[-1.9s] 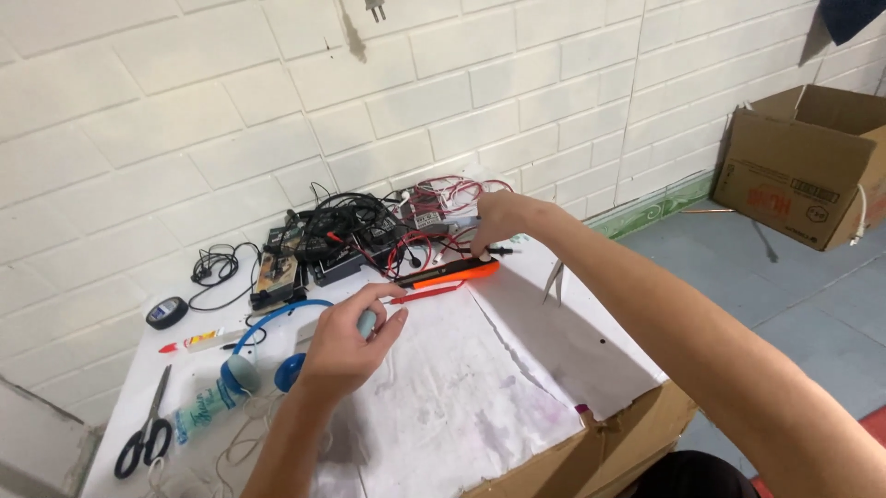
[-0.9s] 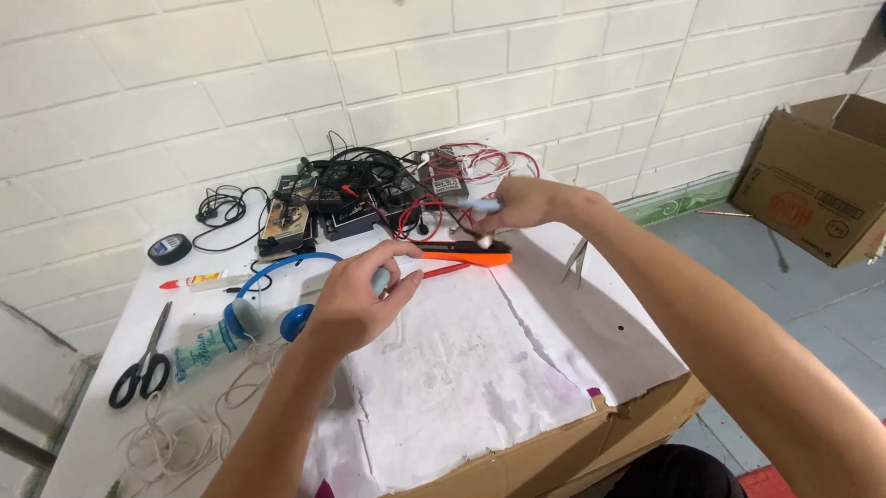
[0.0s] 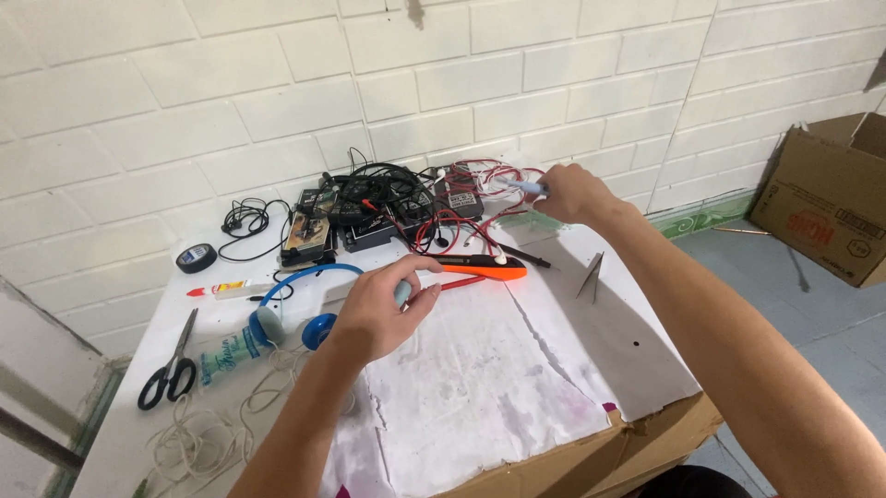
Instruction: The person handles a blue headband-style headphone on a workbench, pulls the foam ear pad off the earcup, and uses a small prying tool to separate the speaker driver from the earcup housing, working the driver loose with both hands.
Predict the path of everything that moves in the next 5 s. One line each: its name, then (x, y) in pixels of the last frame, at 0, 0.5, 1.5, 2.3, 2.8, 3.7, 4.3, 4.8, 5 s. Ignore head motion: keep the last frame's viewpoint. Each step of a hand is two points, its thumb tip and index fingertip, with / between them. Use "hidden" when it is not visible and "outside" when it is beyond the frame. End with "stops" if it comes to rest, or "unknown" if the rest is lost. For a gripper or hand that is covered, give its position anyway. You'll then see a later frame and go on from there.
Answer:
light blue round earcup housing: (403, 292) (397, 289) (398, 291) (398, 290) (385, 275) (414, 265) (411, 262) (429, 273) (433, 276)
pale blue pen-shaped tool: (526, 187) (480, 208) (454, 210) (493, 142) (504, 177) (470, 233) (460, 246) (471, 232) (472, 230)
round gold-rimmed speaker driver: hidden hidden hidden hidden hidden (417, 266) (413, 265) (428, 269) (432, 275)
left hand: (433, 293)/(440, 273) (428, 292)/(436, 270) (423, 290)/(433, 270) (423, 290)/(433, 266) (414, 287)/(418, 243) (416, 252)/(419, 262) (411, 250)/(408, 246) (419, 258)/(427, 261) (426, 269)/(435, 268)
right hand: (533, 209)/(534, 204) (485, 227)/(492, 217) (470, 232)/(476, 219) (467, 162)/(476, 172) (506, 202)/(514, 188) (433, 256)/(438, 265) (429, 267)/(439, 273) (447, 260)/(446, 260) (451, 261)/(450, 259)

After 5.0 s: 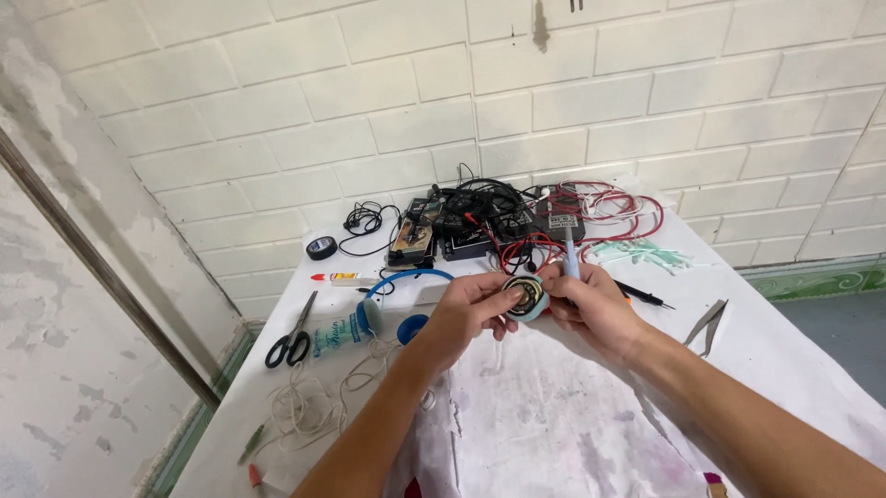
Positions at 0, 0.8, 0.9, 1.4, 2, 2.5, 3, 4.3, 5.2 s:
light blue round earcup housing: (523, 297) (503, 266) (510, 271) (514, 277) (520, 289) (524, 300) (521, 291) (531, 284) (518, 269)
pale blue pen-shaped tool: (570, 257) (560, 269) (564, 267) (573, 261) (558, 266) (555, 264) (541, 279) (567, 258) (563, 257)
round gold-rimmed speaker driver: (523, 296) (504, 269) (511, 272) (514, 279) (521, 292) (524, 300) (523, 290) (530, 287) (521, 273)
left hand: (518, 290)/(526, 290) (502, 270)/(499, 260) (510, 277)/(503, 263) (511, 283)/(509, 261) (518, 303)/(509, 277) (509, 286)/(515, 294) (510, 283)/(507, 275) (511, 272)/(521, 291) (497, 267)/(521, 282)
right hand: (544, 285)/(543, 283) (524, 289)/(530, 278) (527, 281)/(532, 276) (535, 273)/(535, 281) (532, 272)/(531, 289) (531, 272)/(526, 282) (502, 301)/(515, 306) (534, 276)/(543, 292) (526, 277)/(526, 274)

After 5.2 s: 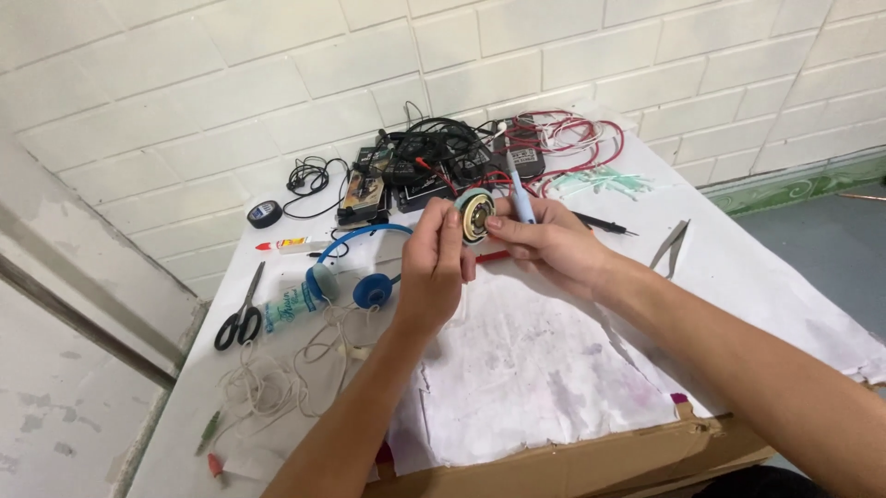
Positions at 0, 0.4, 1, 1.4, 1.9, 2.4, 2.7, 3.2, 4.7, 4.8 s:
light blue round earcup housing: (473, 213) (480, 214) (504, 192) (497, 196) (479, 239) (480, 244) (479, 241) (480, 246) stops
pale blue pen-shaped tool: (521, 195) (527, 193) (548, 170) (543, 181) (503, 227) (499, 233) (507, 224) (503, 230) (509, 225) (507, 223)
round gold-rimmed speaker driver: (478, 217) (478, 217) (468, 220) (493, 303) (483, 304) stops
yellow foam ring: hidden hidden (505, 193) (498, 196) (481, 240) (481, 248) (479, 242) (480, 246) stops
left hand: (450, 214)/(477, 227) (463, 224)/(466, 204) (470, 213)/(466, 209) (505, 288)/(499, 263) (468, 244)/(466, 223) (465, 246)/(465, 227) (464, 245)/(460, 225) (460, 249)/(465, 229) (476, 248)/(473, 234) (477, 248)/(473, 236)
right hand: (483, 221)/(483, 218) (492, 214)/(492, 218) (517, 180)/(520, 194) (508, 200)/(519, 191) (497, 245)/(489, 203) (495, 251)/(491, 228) (494, 245)/(494, 220) (491, 245)/(489, 226) (492, 247)/(494, 235) (485, 249)/(492, 237)

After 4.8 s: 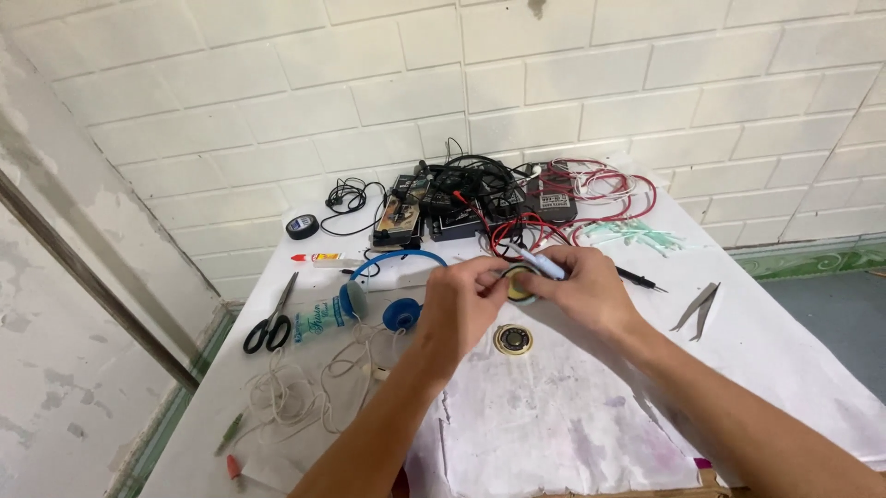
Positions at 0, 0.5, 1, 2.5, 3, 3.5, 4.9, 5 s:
light blue round earcup housing: (519, 284) (522, 285) (529, 283) (503, 263) (496, 251) (514, 263) (456, 253) (455, 248)
pale blue pen-shaped tool: (541, 263) (536, 264) (548, 257) (536, 228) (544, 257) (538, 264) (547, 258) (544, 241)
yellow foam ring: (519, 285) (524, 285) (528, 285) (503, 264) (496, 252) (516, 264) (507, 288) (507, 288)
left hand: (510, 284)/(508, 272) (506, 286)/(517, 272) (503, 288)/(500, 259) (489, 262)/(485, 244) (485, 260)/(473, 235) (502, 274)/(491, 240) (459, 244)/(458, 239) (454, 246)/(451, 224)
right hand: (517, 286)/(524, 274) (519, 284)/(524, 279) (518, 275)/(525, 275) (542, 248)/(538, 227) (527, 276)/(525, 250) (507, 280)/(517, 272) (529, 273)/(533, 263) (508, 271)/(534, 235)

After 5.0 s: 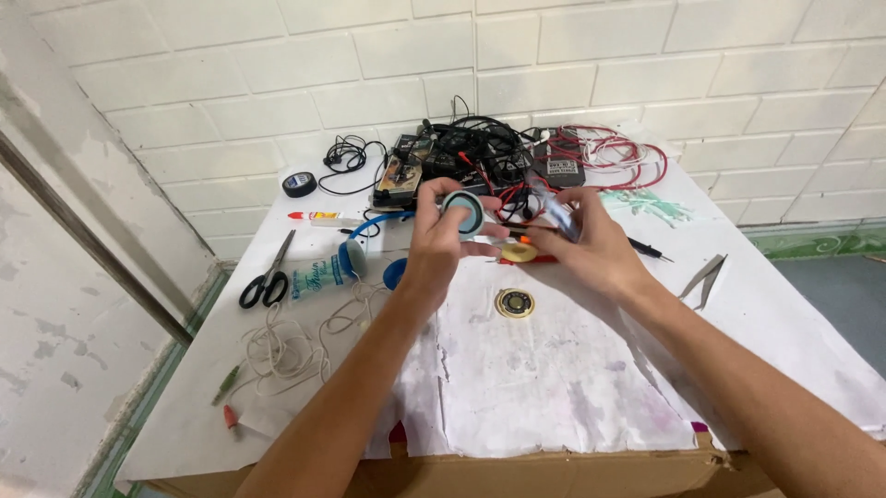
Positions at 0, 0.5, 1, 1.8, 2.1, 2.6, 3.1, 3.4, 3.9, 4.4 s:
light blue round earcup housing: (462, 213) (477, 223) (477, 215) (483, 216) (481, 220) (480, 221) (486, 226) stops
pale blue pen-shaped tool: (554, 210) (521, 233) (527, 239) (547, 234) (537, 245) (540, 232) (549, 224) stops
left hand: (462, 210)/(460, 188) (455, 190)/(492, 189) (457, 193)/(490, 184) (465, 202)/(489, 184) (466, 204)/(490, 189) (465, 204)/(492, 191) (484, 203)/(503, 193) (483, 201)/(497, 195) (477, 202)/(504, 198) (474, 208)/(506, 202)
right hand: (515, 239)/(543, 204) (515, 249)/(504, 216) (520, 253)/(514, 224) (535, 247)/(531, 220) (524, 256)/(517, 235) (530, 235)/(522, 219) (531, 231)/(529, 210) (535, 231)/(528, 222) (531, 224)/(520, 211) (540, 231)/(529, 220)

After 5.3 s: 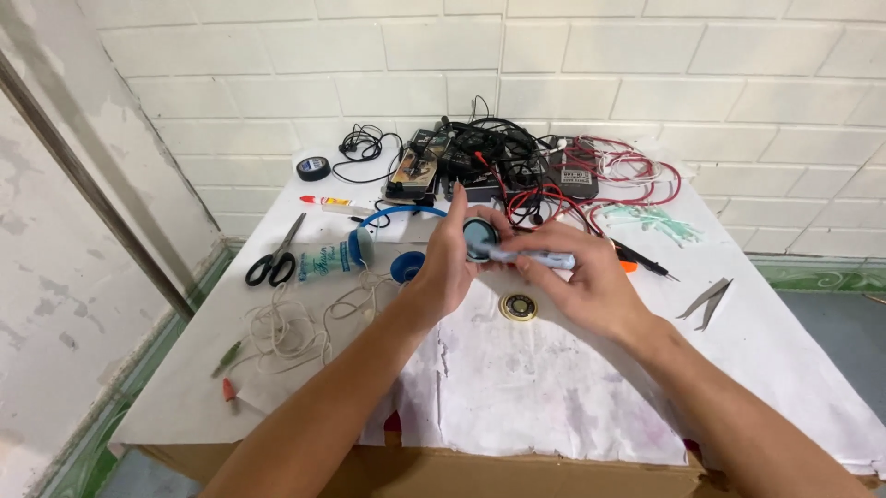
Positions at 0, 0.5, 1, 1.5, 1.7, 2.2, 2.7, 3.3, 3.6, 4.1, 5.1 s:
light blue round earcup housing: (479, 238) (477, 237) (481, 225) (480, 210) (485, 209) (495, 212) (498, 219) (496, 224) (497, 213) (500, 228) (547, 307)
pale blue pen-shaped tool: (534, 257) (532, 258) (532, 256) (532, 247) (533, 253) (544, 249) (541, 252) (546, 252) (553, 246) (559, 254) (557, 241)
left hand: (454, 185)/(504, 224) (456, 185)/(501, 219) (468, 186)/(502, 205) (462, 175)/(498, 182) (477, 181)/(505, 185) (498, 192)/(521, 187) (493, 194)/(523, 193) (490, 190)/(521, 198) (500, 204)/(514, 185) (496, 237)/(519, 209) (515, 324)/(513, 285)
right hand: (520, 263)/(507, 247) (512, 267)/(500, 243) (514, 261)/(503, 241) (521, 249)/(507, 226) (518, 257)/(509, 242) (532, 248)/(522, 235) (531, 256)/(523, 241) (523, 249)/(512, 234) (536, 242)/(530, 234) (540, 248)/(534, 234) (539, 252)/(569, 262)

